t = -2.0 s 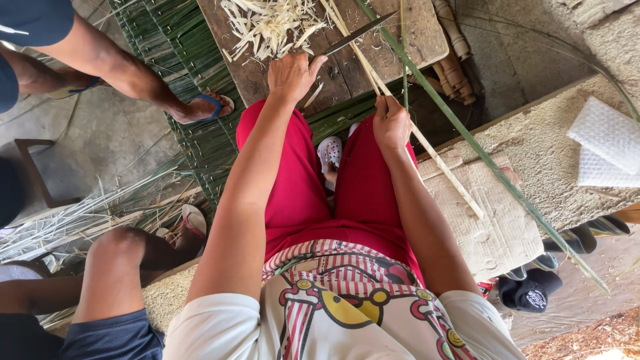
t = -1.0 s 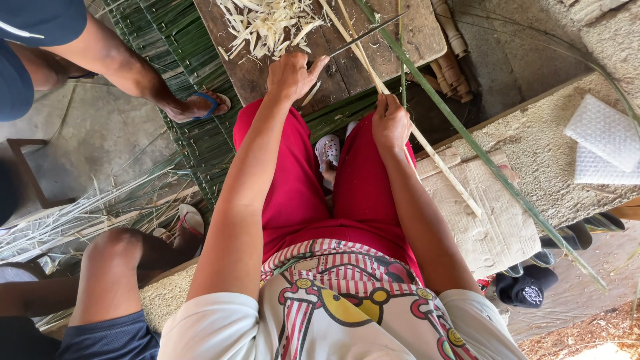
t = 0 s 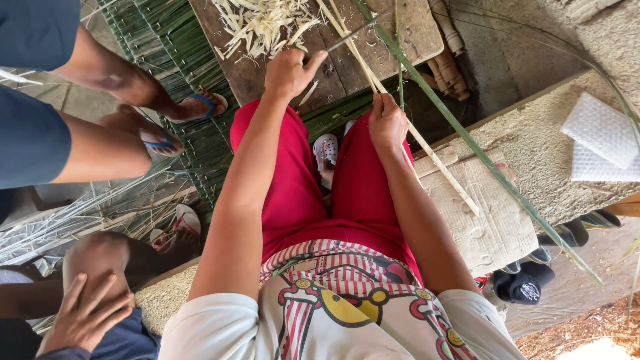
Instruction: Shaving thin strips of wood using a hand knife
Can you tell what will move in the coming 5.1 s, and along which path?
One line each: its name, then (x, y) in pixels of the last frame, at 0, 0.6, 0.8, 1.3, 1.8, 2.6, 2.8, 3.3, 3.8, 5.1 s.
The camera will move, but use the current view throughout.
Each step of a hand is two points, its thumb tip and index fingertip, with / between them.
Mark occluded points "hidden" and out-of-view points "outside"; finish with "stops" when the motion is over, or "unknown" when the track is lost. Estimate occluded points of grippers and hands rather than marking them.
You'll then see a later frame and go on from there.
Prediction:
long-bladed knife: (339, 43) (345, 46) (341, 44) (344, 41) (320, 30) (348, 46) (300, 18) (344, 49) (306, 16) (349, 46)
left hand: (324, 54)/(302, 73) (326, 56)/(299, 73) (325, 52)/(301, 69) (319, 53)/(293, 69) (305, 44)/(288, 66) (322, 57)/(296, 74) (293, 28)/(277, 52) (324, 58)/(297, 74) (295, 28)/(276, 54) (328, 56)/(299, 75)

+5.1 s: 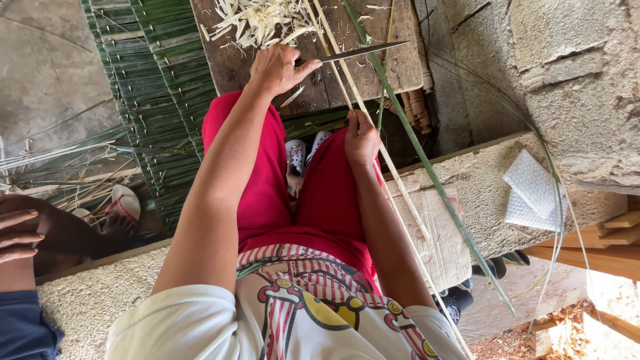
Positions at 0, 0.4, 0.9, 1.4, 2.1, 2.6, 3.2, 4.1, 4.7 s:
long-bladed knife: (341, 56) (342, 48) (339, 45) (340, 63) (339, 63) (345, 70) (342, 63) (347, 69) (342, 71)
left hand: (319, 61)/(287, 72) (318, 55)/(287, 69) (315, 54)/(287, 66) (319, 67)/(289, 77) stops

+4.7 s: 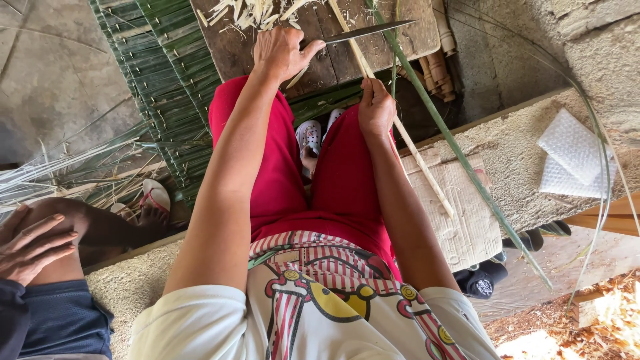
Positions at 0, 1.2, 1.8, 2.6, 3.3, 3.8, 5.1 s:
long-bladed knife: (345, 36) (316, 0) (348, 27) (347, 36) (348, 44) outside (352, 45)
left hand: (323, 41)/(292, 54) (302, 10)/(277, 32) (320, 36)/(288, 50) (321, 43)/(288, 54) (324, 49)/(292, 61) (295, 13)/(269, 35) (325, 52)/(295, 60)

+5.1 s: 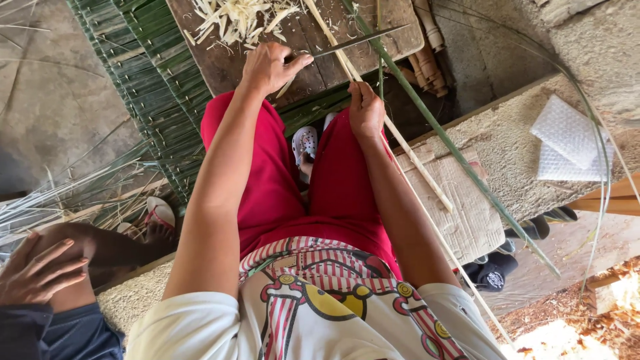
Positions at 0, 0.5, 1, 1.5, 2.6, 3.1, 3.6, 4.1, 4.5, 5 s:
long-bladed knife: (336, 48) (321, 25) (328, 19) (319, 20) (326, 28) (323, 30) outside (323, 29) (294, 3) (323, 30)
left hand: (311, 57)/(281, 68) (305, 40)/(287, 62) (327, 60)/(325, 65) (314, 43)/(298, 55) (306, 41)/(287, 59) (306, 41)/(286, 59) (278, 11)/(266, 40) (303, 41)/(280, 59) (280, 17)/(268, 42) (303, 40)/(277, 57)
right hand: (355, 85)/(349, 90) (352, 87)/(349, 90) (347, 96)/(345, 94) (353, 95)/(348, 99) (356, 86)/(356, 92) (358, 88)/(351, 93) (352, 90)/(350, 94) (355, 86)/(350, 92) stops

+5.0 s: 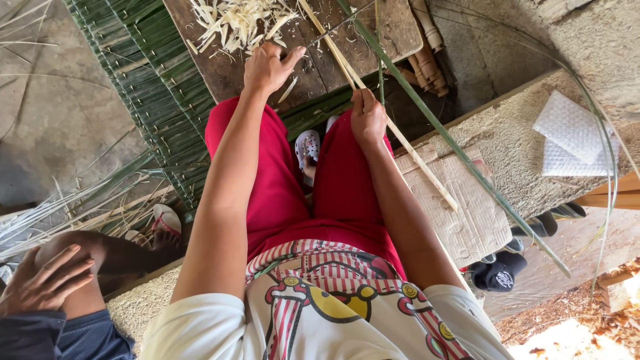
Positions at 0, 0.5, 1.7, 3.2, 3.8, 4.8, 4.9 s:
long-bladed knife: (322, 37) (324, 37) (332, 40) (303, 19) (328, 40) (335, 44) (335, 45)
left hand: (303, 47)/(278, 65) (305, 50)/(280, 67) (307, 55)/(280, 69) (290, 32)/(272, 54) (309, 51)/(283, 66) (312, 55)/(285, 71) (313, 56)/(285, 70)

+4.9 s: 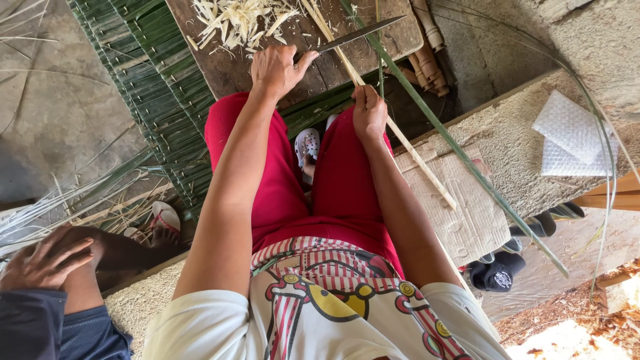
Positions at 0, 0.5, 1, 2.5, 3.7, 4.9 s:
long-bladed knife: (338, 42) (342, 41) (320, 26) (340, 47) (333, 41) (330, 32)
thin pale wood strip: (372, 116) (373, 116) (371, 116) (370, 116) (372, 122) (375, 130)
left hand: (316, 53)/(288, 67) (314, 56)/(287, 70) (301, 31)/(281, 57) (316, 56)/(290, 72) (311, 55)/(284, 70) (308, 48)/(288, 64)

